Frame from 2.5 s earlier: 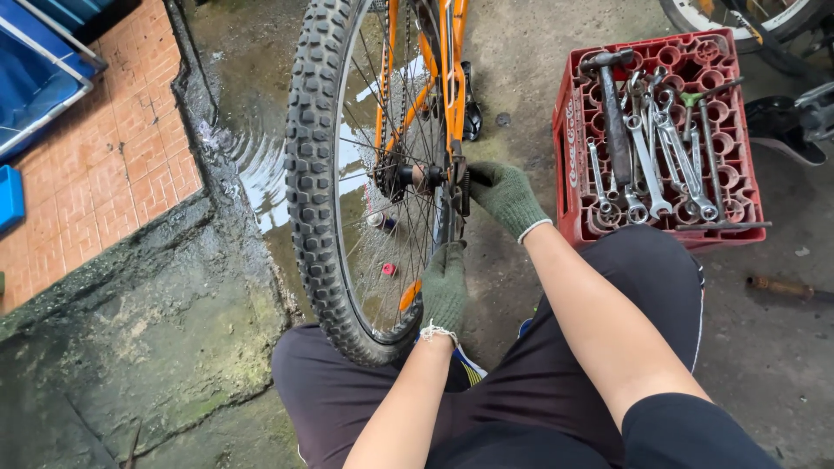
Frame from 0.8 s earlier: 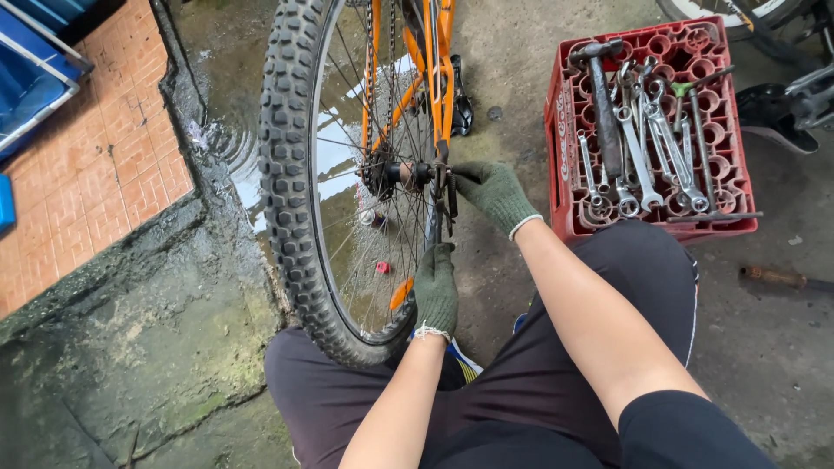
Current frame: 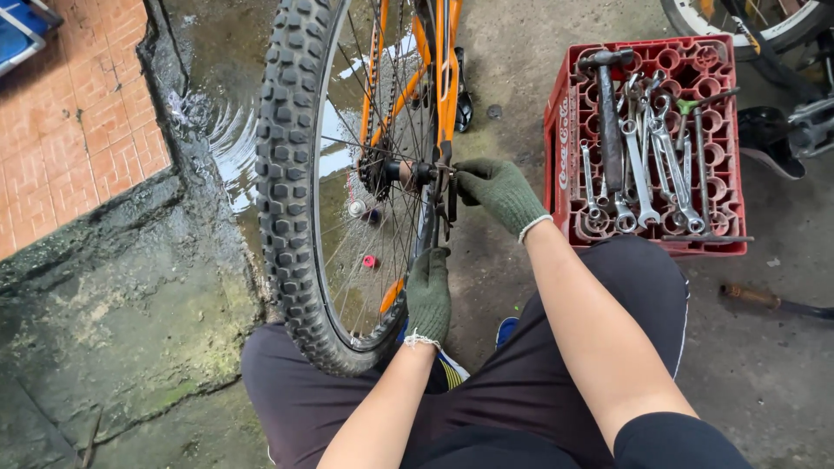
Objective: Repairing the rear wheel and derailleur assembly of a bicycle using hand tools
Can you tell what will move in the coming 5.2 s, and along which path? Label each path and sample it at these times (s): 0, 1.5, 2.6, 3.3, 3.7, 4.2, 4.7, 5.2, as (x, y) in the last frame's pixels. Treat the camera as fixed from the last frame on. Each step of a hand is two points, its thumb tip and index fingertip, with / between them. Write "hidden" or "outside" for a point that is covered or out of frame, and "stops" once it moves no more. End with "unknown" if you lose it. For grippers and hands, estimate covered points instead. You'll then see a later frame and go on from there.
silver double-ended ring wrench: hidden hidden (581, 336) (637, 300) (747, 192) (681, 170) (682, 169) (692, 184)
left hand: (440, 244)/(437, 244) (437, 249)/(436, 248) (454, 248)/(457, 250) (454, 246)/(458, 256) (453, 246)/(453, 255) (449, 245)/(442, 249) stops
right hand: (458, 177)/(457, 171) (509, 196)/(504, 167) (589, 360)/(588, 365) (637, 339)/(628, 331) (727, 238)/(731, 231) (681, 197)/(691, 188) (669, 199)/(682, 197) (631, 207)/(637, 192)

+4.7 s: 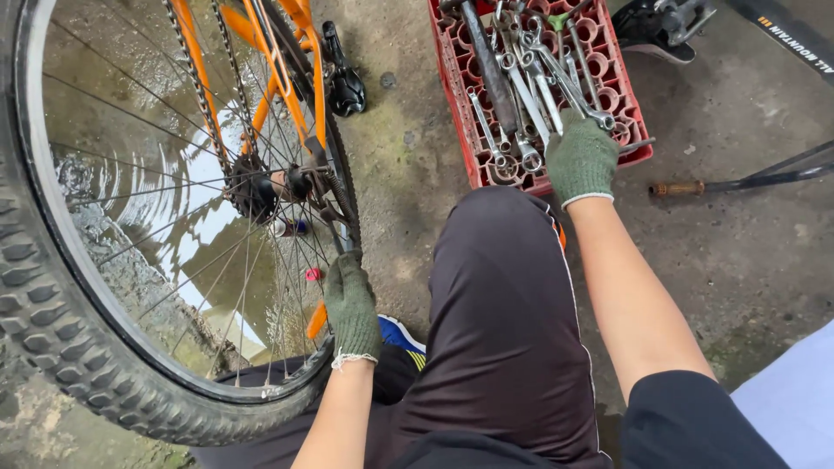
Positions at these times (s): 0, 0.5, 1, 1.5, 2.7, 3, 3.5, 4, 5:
right hand: (552, 132)/(564, 124) (517, 153)/(519, 136) (510, 174)/(513, 156) (624, 126)/(638, 118) (553, 146)/(561, 120) (555, 151)/(564, 122) (577, 133)/(578, 116) (587, 143)/(598, 116) (671, 319)/(691, 298)

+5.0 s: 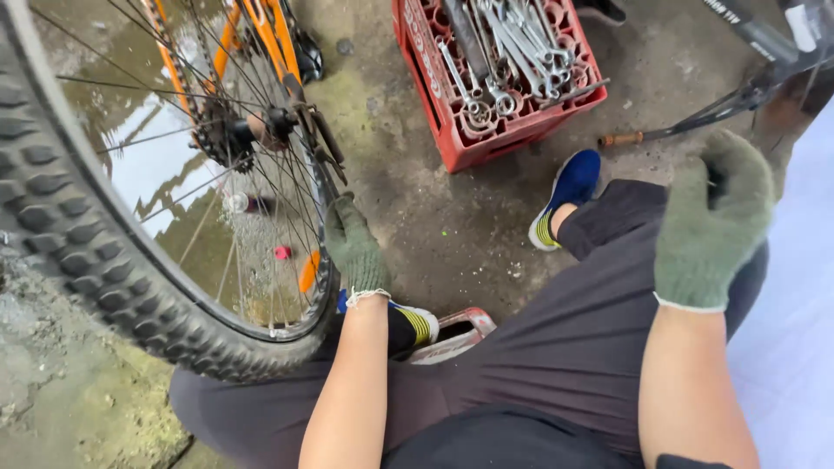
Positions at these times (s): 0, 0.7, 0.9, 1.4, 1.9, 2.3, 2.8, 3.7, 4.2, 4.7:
small silver combination wrench: hidden hidden hidden hidden hidden hidden (461, 33) (488, 78) (556, 161) (394, 103)
left hand: (342, 205)/(351, 195) (337, 184)/(366, 198) (333, 178)/(361, 199) (329, 176)/(354, 194) (331, 186)/(349, 193) (335, 195)/(346, 186) (336, 189)/(335, 199) (334, 191)/(343, 189) (342, 199)/(348, 193) (340, 204)/(350, 200)
right hand: (691, 172)/(712, 140) (532, 114)/(538, 101) (504, 102)/(515, 94) (466, 94)/(458, 81) (467, 72)/(481, 67) (456, 58)/(476, 62) (457, 55)/(476, 62) (498, 101)/(500, 75) (557, 83)/(529, 96) (384, 107)/(384, 90)

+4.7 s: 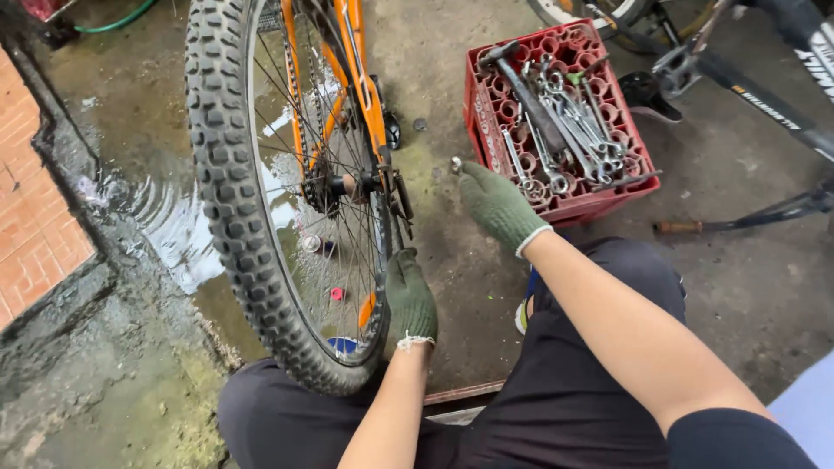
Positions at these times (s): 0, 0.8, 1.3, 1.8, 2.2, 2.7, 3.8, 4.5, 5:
small silver combination wrench: (469, 179) hidden hidden hidden hidden hidden (413, 135) (419, 131) (434, 157)
left hand: (405, 255)/(413, 252) (408, 252)/(408, 250) (403, 250)/(399, 249) (404, 249)/(408, 248) (406, 243)/(398, 251) (399, 252)/(405, 250) (405, 252)/(417, 248) (410, 242)/(406, 247) (409, 236)/(404, 243)
right hand: (460, 181)/(461, 166) (406, 188)/(402, 168) (405, 198)/(400, 177) (408, 191)/(403, 179) (399, 189)/(398, 179) (407, 190)/(402, 178) (401, 145)/(406, 132) (403, 138)/(413, 129) (429, 154)/(433, 153)

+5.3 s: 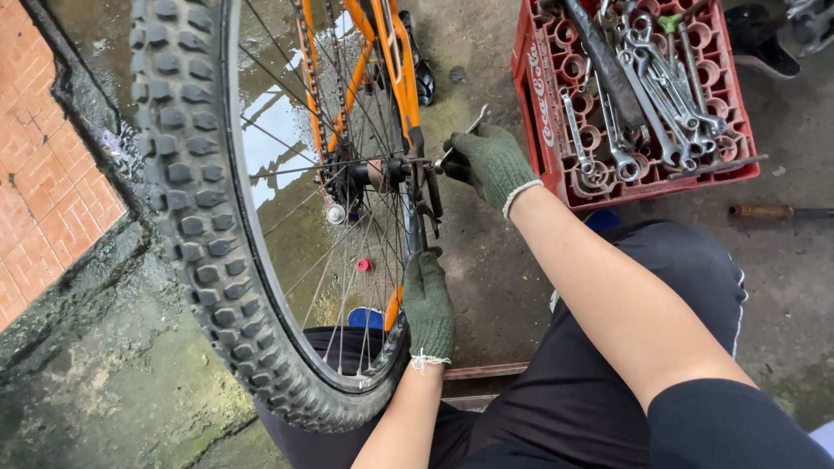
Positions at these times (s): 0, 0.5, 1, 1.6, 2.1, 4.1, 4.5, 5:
small silver combination wrench: (461, 139) (472, 138) (472, 168) (512, 177) (488, 182) (451, 193) (455, 154) (447, 159)
left hand: (428, 251)/(424, 246) (426, 251)/(427, 245) (423, 253)/(418, 248) (423, 258)/(429, 253) (427, 264)/(410, 259) (419, 294)/(425, 287) (416, 259)/(425, 252) (419, 259)/(427, 254)
right hand: (455, 137)/(463, 129) (458, 139)/(463, 116) (478, 166)/(457, 142) (484, 172)/(481, 163) (489, 187)/(482, 170) (446, 200)/(454, 196) (446, 164)/(449, 156) (426, 171)/(437, 159)

